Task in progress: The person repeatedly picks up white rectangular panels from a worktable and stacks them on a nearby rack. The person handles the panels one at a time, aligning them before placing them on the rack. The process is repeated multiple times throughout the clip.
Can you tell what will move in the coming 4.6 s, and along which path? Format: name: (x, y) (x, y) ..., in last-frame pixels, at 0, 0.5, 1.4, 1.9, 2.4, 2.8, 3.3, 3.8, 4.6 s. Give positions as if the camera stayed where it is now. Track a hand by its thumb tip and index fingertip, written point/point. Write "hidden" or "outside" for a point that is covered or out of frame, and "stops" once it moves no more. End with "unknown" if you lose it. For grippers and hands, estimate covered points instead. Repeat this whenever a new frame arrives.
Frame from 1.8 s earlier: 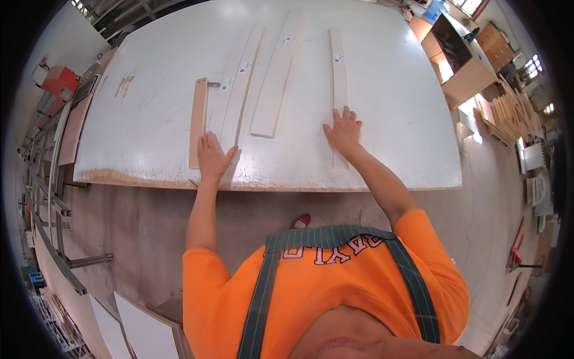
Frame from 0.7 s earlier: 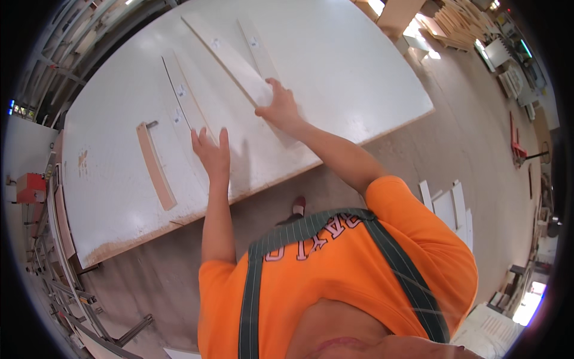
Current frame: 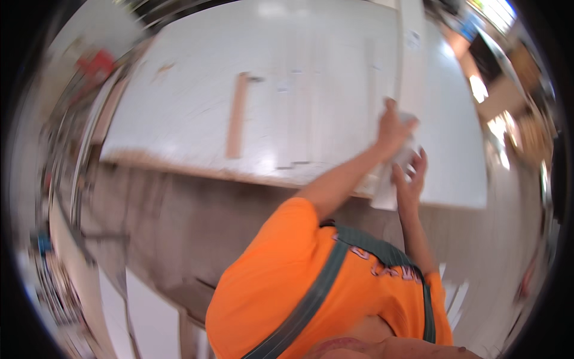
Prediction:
long white panel with label: (408, 90) (487, 267) outside (411, 351) hidden hidden hidden hidden hidden
bunch of long white strips: hidden hidden hidden hidden hidden (88, 135) (88, 135) (88, 135) (101, 145)
left hand: (413, 123)/(391, 104) (452, 233)/(477, 219) (410, 335)/(425, 339) (421, 307)/(434, 315) (441, 279)/(456, 270) (258, 198)/(248, 186) (124, 162)/(120, 163) (103, 152)/(103, 158) (111, 151)/(114, 150)
right hand: (396, 166)/(418, 151) (484, 260)/(482, 257) outside/(400, 356) (409, 348)/(408, 344) (448, 301)/(445, 297) (316, 182)/(315, 178) (176, 114)/(180, 113) (117, 97)/(121, 97) (103, 101)/(109, 96)

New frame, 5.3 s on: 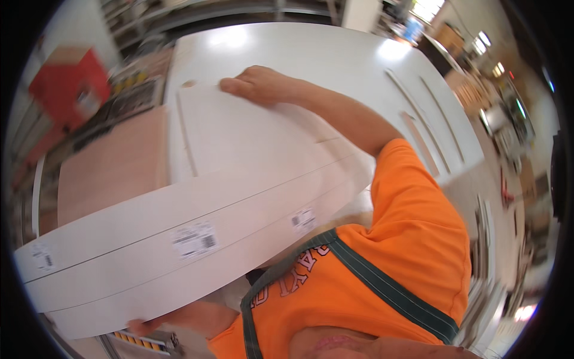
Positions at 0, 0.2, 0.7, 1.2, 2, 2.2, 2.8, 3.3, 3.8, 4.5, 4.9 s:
flat wooden trimming tool: (421, 144) (421, 144) (421, 144) (421, 144) (414, 223) (418, 228) (430, 235) (404, 228) (440, 224) (434, 247) (426, 152)
wide white panel with label: (256, 130) (381, 123) (384, 164) (385, 164) (395, 177) (396, 176) (401, 177) (404, 170) stops
bunch of long white strips: (193, 238) (276, 167) (319, 136) (325, 158) (334, 173) (338, 175) (344, 178) (343, 164) (350, 160) (358, 158) (357, 149)
left hand: (114, 287)/(105, 268) (72, 162)/(89, 130) (265, 82)/(274, 79) (299, 88)/(287, 86) (378, 158)/(373, 137) (381, 157)/(376, 137) (384, 159)/(379, 140) (371, 154)/(356, 132) (373, 154)/(363, 130) (372, 155)/(357, 132) (375, 151)/(368, 129)
right hand: (225, 86)/(239, 96) (351, 75)/(344, 97) (387, 126)/(384, 141) (407, 141)/(421, 128) (422, 249)/(419, 242) (425, 258)/(423, 252) (447, 263)/(444, 260) (415, 260)/(414, 256) (454, 262)/(453, 258) (449, 284)/(447, 281) (434, 186)/(440, 181)

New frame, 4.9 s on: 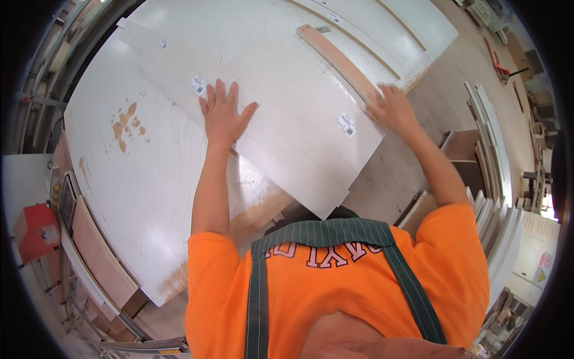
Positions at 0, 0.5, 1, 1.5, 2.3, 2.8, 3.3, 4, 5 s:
flat wooden trimming tool: (339, 63) (350, 49) stops
wide white panel with label: (305, 101) (325, 76) (380, 73) (454, 40) (506, 126) (499, 122) (491, 135) (492, 137) (498, 137)
bunch of long white strips: (229, 117) (241, 87) (217, 86) hidden hidden hidden hidden hidden hidden
long narrow white strip with label: hidden hidden hidden hidden (502, 183) (502, 183) (502, 183) (502, 183) (491, 181)
left hand: (253, 104)/(230, 83) (241, 74)/(230, 57) (229, 67)/(219, 59) (451, 57)/(437, 49) (499, 116)/(497, 113) (497, 108)/(491, 101) (493, 123)/(488, 118) (493, 141)/(494, 137) (489, 141)/(490, 135)
right hand: (370, 111)/(381, 97) (352, 129)/(349, 141) (403, 120)/(389, 121) (468, 95)/(457, 83) (501, 131)/(496, 127) (498, 121)/(493, 120) (494, 148)/(490, 146) (494, 152)/(496, 154) (489, 170)/(479, 179)

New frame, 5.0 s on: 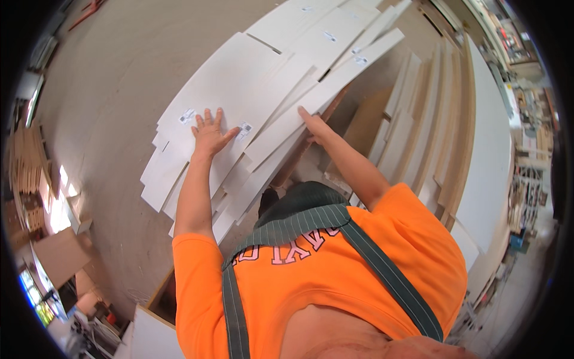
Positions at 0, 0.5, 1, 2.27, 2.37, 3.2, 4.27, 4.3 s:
left hand: (238, 130)/(219, 110) (261, 121)/(252, 103) (236, 210)/(215, 203) outside outside outside outside outside
right hand: (298, 108)/(311, 115) (298, 112)/(322, 101) (290, 107)/(293, 98) outside outside outside outside outside

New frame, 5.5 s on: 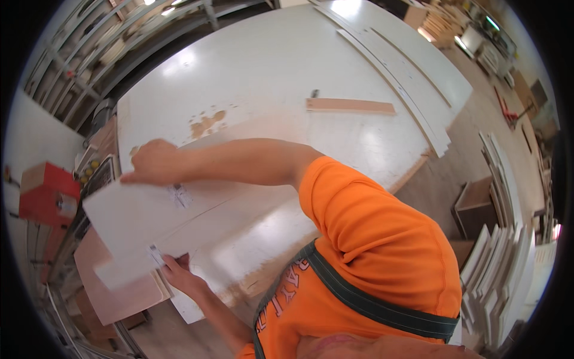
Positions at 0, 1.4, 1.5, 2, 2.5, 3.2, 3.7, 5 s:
flat wooden trimming tool: (351, 106) (394, 247) (397, 245) (395, 241) (389, 250) (388, 123) (370, 108) (370, 108)
wide white panel with label: (184, 184) (339, 179) (339, 180) (346, 175) (349, 184) (348, 160) (363, 155) (512, 142)
narrow white panel with label: (193, 235) (317, 202) (318, 202) (319, 199) (319, 199) (319, 199) (304, 193) hidden
left hand: (166, 252)/(170, 247) (316, 163)/(296, 143) (317, 163)/(297, 143) (339, 149)/(322, 130) (338, 152)/(320, 132) (329, 137)/(303, 117) (274, 167)/(240, 168) (459, 99)/(449, 92)
right hand: (133, 181)/(155, 172) (403, 268)/(403, 263) (417, 270)/(419, 267) (402, 257)/(400, 250) (387, 248)/(388, 241) (404, 149)/(408, 136) (391, 194)/(382, 188) (500, 170)/(498, 165)

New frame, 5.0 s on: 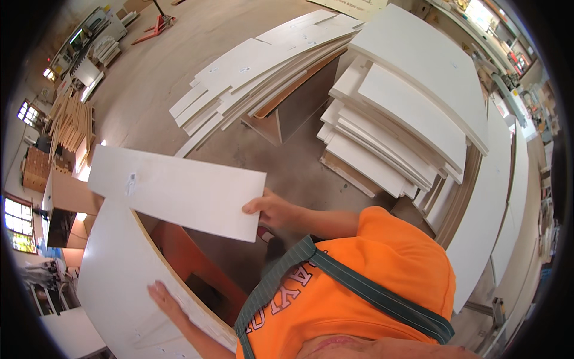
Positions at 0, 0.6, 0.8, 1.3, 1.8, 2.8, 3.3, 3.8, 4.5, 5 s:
wide white panel with label: (175, 191) (155, 93) (209, 56) (302, 24) (305, 31) (303, 31) (301, 30) (301, 30) hidden hidden
left hand: (156, 287)/(151, 287) (158, 123)/(154, 122) (201, 81)/(195, 81) (211, 94)/(209, 99) (213, 119)/(208, 122) (217, 132)/(211, 136) (227, 130)/(217, 132) (222, 148)/(212, 152) (271, 334)/(272, 335) outside
right hand: (247, 209)/(232, 197) (205, 101)/(204, 109) (224, 64)/(220, 78) (313, 28)/(315, 38) (314, 37)/(316, 45) (291, 43)/(297, 38) (326, 49)/(339, 56) (300, 57)/(299, 69) (140, 286)/(137, 287) outside

